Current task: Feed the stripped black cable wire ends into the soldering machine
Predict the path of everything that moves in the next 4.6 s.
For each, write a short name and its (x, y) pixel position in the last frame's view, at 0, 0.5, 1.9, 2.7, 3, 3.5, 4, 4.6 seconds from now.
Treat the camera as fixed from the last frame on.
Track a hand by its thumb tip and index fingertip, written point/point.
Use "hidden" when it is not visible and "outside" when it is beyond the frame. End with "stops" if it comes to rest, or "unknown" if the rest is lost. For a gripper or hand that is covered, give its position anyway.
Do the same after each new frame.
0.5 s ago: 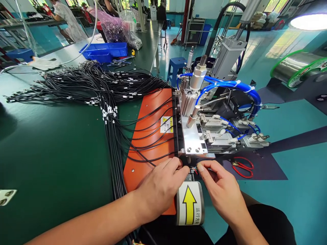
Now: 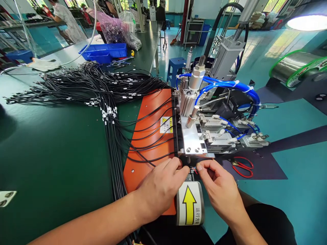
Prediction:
black cable with stripped ends: (147, 160) (147, 160) (146, 159) (145, 159) (145, 159) (144, 159) (139, 160) (143, 161)
left hand: (178, 175)/(189, 172) (180, 177)/(190, 172) (184, 177)/(190, 173) (184, 176)/(189, 173) (183, 177)/(189, 173) (182, 176)/(189, 171) (178, 173)/(180, 175) (175, 178)/(181, 175)
right hand: (198, 164)/(197, 171) (198, 164)/(196, 171) (199, 166)/(199, 174) (197, 171)/(197, 179) (199, 169)/(198, 178) (197, 164)/(196, 173) (197, 164)/(197, 175) (212, 181)/(208, 190)

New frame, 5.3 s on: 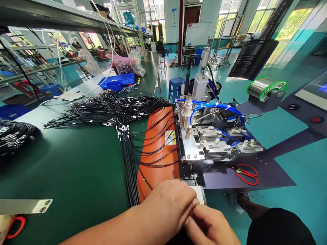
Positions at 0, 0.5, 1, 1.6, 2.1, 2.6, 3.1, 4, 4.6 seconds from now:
black cable with stripped ends: (147, 183) (156, 172) (157, 173) (156, 173) stops
left hand: (194, 203)/(191, 209) (196, 191)/(199, 191) (193, 188)/(193, 194) (193, 186)/(189, 194) (193, 187)/(189, 196) (193, 193)/(197, 194) (191, 185)/(191, 190) stops

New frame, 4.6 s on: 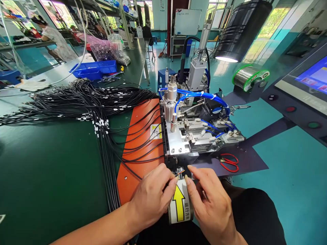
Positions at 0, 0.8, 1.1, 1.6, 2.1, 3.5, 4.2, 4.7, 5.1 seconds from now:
left hand: (174, 179)/(174, 186) (175, 179)/(174, 186) (174, 178)/(173, 185) (175, 180)/(173, 188) (175, 180)/(174, 189) (175, 181)/(174, 189) (165, 177)/(177, 174) (168, 175)/(179, 174) (168, 176)/(179, 173)
right hand: (192, 181)/(186, 171) (189, 180)/(183, 174) (189, 179)/(182, 173) (190, 183)/(184, 172) (184, 175)/(183, 182) (184, 168)/(186, 181) (185, 166)/(182, 174) stops

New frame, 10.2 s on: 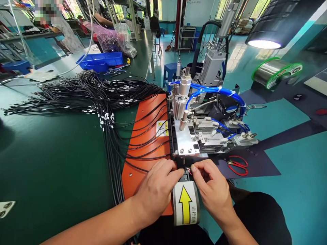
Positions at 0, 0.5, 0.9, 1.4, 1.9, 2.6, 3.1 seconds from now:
left hand: (177, 177)/(185, 174) (177, 177)/(185, 174) (177, 177)/(185, 174) (177, 177)/(184, 175) (178, 178)/(185, 175) (177, 177)/(185, 175) (173, 173)/(177, 177)
right hand: (194, 167)/(192, 172) (196, 170)/(194, 175) (191, 172)/(190, 179) (192, 171)/(192, 180) (195, 170)/(193, 177) (192, 164)/(191, 173) (191, 163)/(191, 175)

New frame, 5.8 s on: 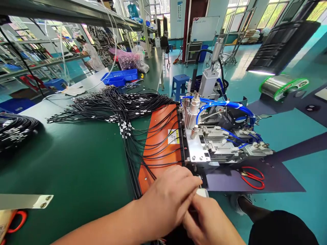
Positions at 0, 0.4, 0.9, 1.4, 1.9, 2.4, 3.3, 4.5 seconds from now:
black cable with stripped ends: (151, 172) (158, 165) (161, 166) stops
black cable with stripped ends: (148, 175) (157, 167) (159, 173) stops
left hand: (194, 192)/(204, 187) (194, 192)/(201, 192) (196, 187)/(201, 189) (194, 182)/(195, 189) (194, 181)/(194, 189) (193, 183)/(194, 191) (194, 184)/(194, 192) (195, 185)/(195, 191)
right hand: (180, 205)/(180, 213) (203, 199)/(202, 192) (209, 220)/(205, 218) (211, 196)/(205, 181) (208, 200)/(202, 180) (204, 201)/(202, 179) (211, 195)/(207, 176) (201, 175)/(200, 186)

